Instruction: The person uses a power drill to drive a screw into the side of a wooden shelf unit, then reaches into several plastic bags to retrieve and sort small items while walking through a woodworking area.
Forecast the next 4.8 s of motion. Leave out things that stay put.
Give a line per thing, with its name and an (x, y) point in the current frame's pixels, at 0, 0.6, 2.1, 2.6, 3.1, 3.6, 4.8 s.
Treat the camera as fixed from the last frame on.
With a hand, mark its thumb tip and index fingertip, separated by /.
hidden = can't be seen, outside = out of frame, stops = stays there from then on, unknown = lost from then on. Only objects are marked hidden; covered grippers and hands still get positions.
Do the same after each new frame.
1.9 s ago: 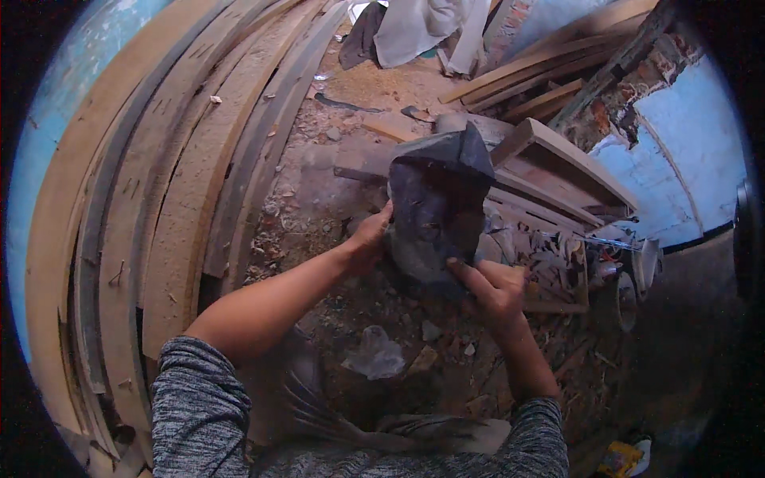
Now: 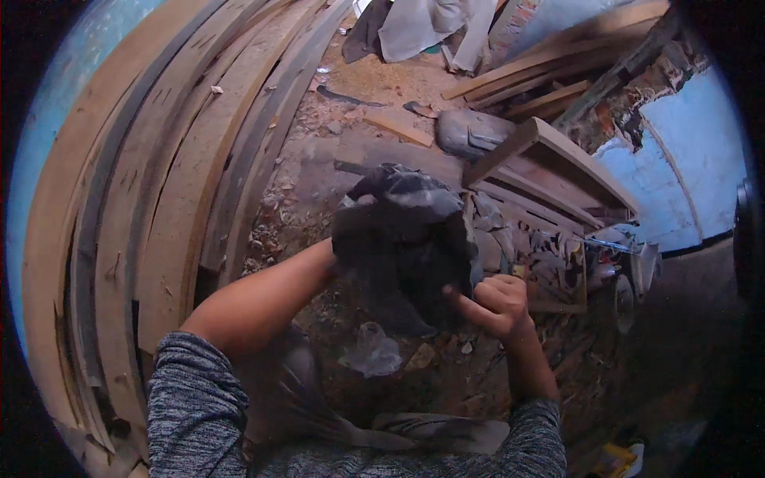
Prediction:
black plastic bag: (404, 249) (462, 177) (432, 144) (402, 161) (368, 147) (361, 143) (329, 95)
black plastic bag: hidden (416, 269) (377, 259) (372, 260) (375, 237) (351, 248) (444, 233)
left hand: (404, 197)/(432, 217) (402, 193)/(432, 212) (369, 165)/(403, 188) (388, 196)/(376, 178) (368, 174)/(376, 182) (372, 186)/(355, 167) (318, 140)/(313, 142)
right hand: (469, 307)/(448, 291) (467, 254)/(475, 231) (485, 179)/(487, 150) (421, 184)/(422, 157) (384, 228)/(374, 228) (346, 214)/(340, 204) (461, 240)/(471, 225)

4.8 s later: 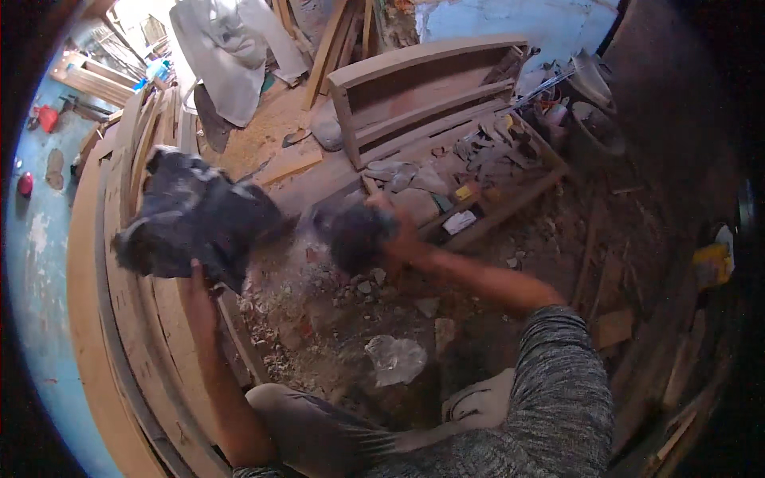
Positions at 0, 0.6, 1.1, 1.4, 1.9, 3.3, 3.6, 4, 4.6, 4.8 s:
black plastic bag: (194, 221) (223, 217) (260, 210) (309, 230) (361, 259) (330, 204) (348, 196) (379, 215) (323, 232) (314, 221)
black plastic bag: (356, 234) (404, 161) (423, 157) stops
clear plastic bag: (396, 360) (396, 360) (399, 362) (413, 208) hidden hidden hidden hidden hidden hidden
left hand: (209, 256)/(216, 255) (231, 249)/(231, 252) (252, 245)/(246, 233) (273, 259)/(274, 247) (307, 251)/(320, 239) (355, 252)/(335, 239) (344, 240)/(340, 235) (333, 234)/(335, 224) (309, 232)/(312, 235) (307, 220)/(303, 214)
right hand: (376, 226)/(378, 205) (428, 173)/(429, 146) (417, 352)/(393, 347) (428, 229)/(432, 209) (339, 256)/(324, 248) (319, 205)/(318, 195) (346, 208)/(345, 204) (352, 227)/(348, 225) (359, 233)/(342, 221) (338, 232)/(316, 218)

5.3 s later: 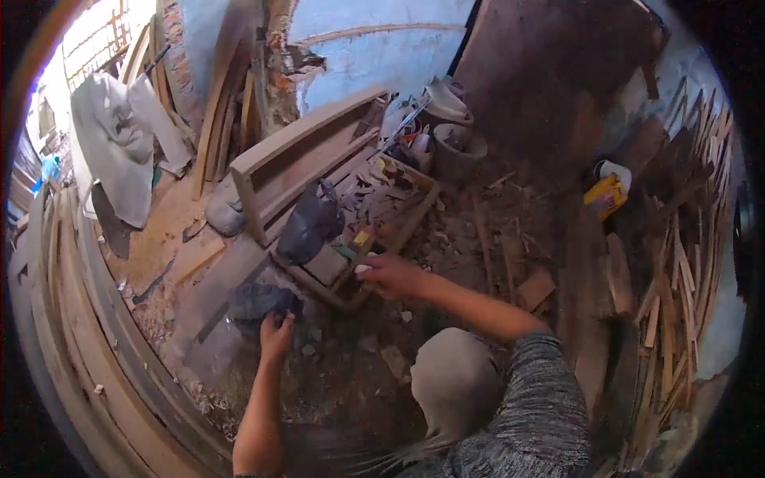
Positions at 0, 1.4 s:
black plastic bag: (263, 305) (275, 318)
left hand: (278, 318)/(270, 316) (330, 352)/(313, 362)
right hand: (367, 290)/(352, 281) (465, 177)/(459, 177)

